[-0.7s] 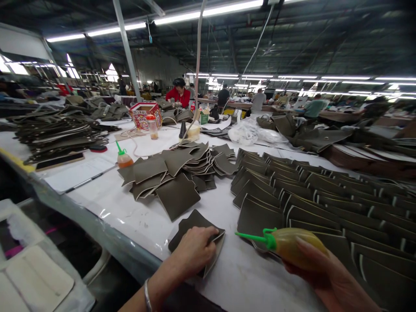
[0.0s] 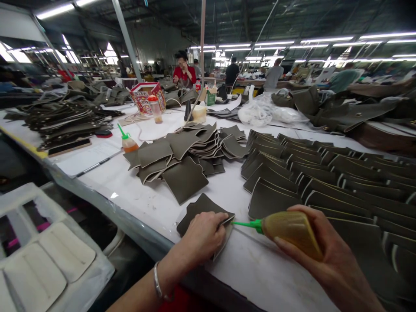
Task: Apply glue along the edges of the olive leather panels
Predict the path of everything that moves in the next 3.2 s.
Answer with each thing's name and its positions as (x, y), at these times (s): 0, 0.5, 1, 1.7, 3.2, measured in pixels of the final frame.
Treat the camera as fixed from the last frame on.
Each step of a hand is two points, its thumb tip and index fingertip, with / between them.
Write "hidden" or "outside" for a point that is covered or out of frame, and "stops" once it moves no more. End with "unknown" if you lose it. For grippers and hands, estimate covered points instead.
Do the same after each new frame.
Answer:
amber glue bottle with green nozzle: (288, 231) (285, 237) (286, 236) (289, 238) (284, 259)
left hand: (221, 227)/(233, 220) (222, 228)/(228, 230) (223, 226)/(229, 227) (222, 226)/(231, 220) (222, 226)/(229, 218)
right hand: (281, 234)/(290, 212) (273, 243)/(282, 218) (275, 246)/(287, 220) (277, 245)/(286, 223) (276, 258)/(286, 234)

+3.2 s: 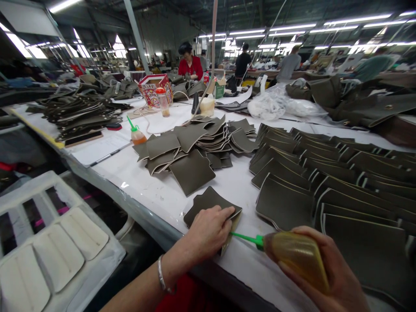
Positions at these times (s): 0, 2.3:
amber glue bottle with green nozzle: (294, 256) (372, 257)
olive leather panel: (211, 212) (221, 225)
left hand: (228, 220)/(236, 212) (209, 207)/(203, 204)
right hand: (286, 254)/(296, 231) (393, 255)/(358, 239)

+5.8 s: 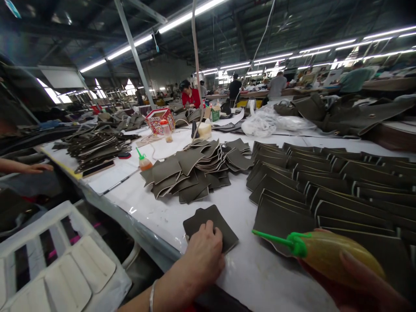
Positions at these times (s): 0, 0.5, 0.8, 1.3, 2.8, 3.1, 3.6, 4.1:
amber glue bottle with green nozzle: hidden hidden (289, 230) (259, 222) stops
olive leather panel: (210, 231) (201, 221) stops
left hand: (217, 253)/(219, 241) (212, 230)/(215, 231) (209, 221)/(211, 230) (208, 221)/(212, 229) (211, 223)/(219, 223) (212, 223)/(220, 221) stops

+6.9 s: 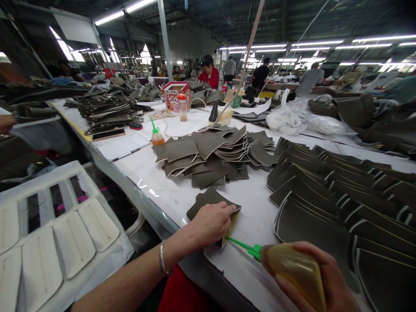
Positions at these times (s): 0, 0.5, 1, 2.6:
amber glue bottle with green nozzle: hidden hidden (293, 247) (361, 268)
olive leather panel: (213, 212) (214, 212) (213, 212) (224, 210)
left hand: (229, 217)/(237, 212) (229, 217)/(237, 212) (228, 216)/(238, 212) (224, 188)/(212, 186)

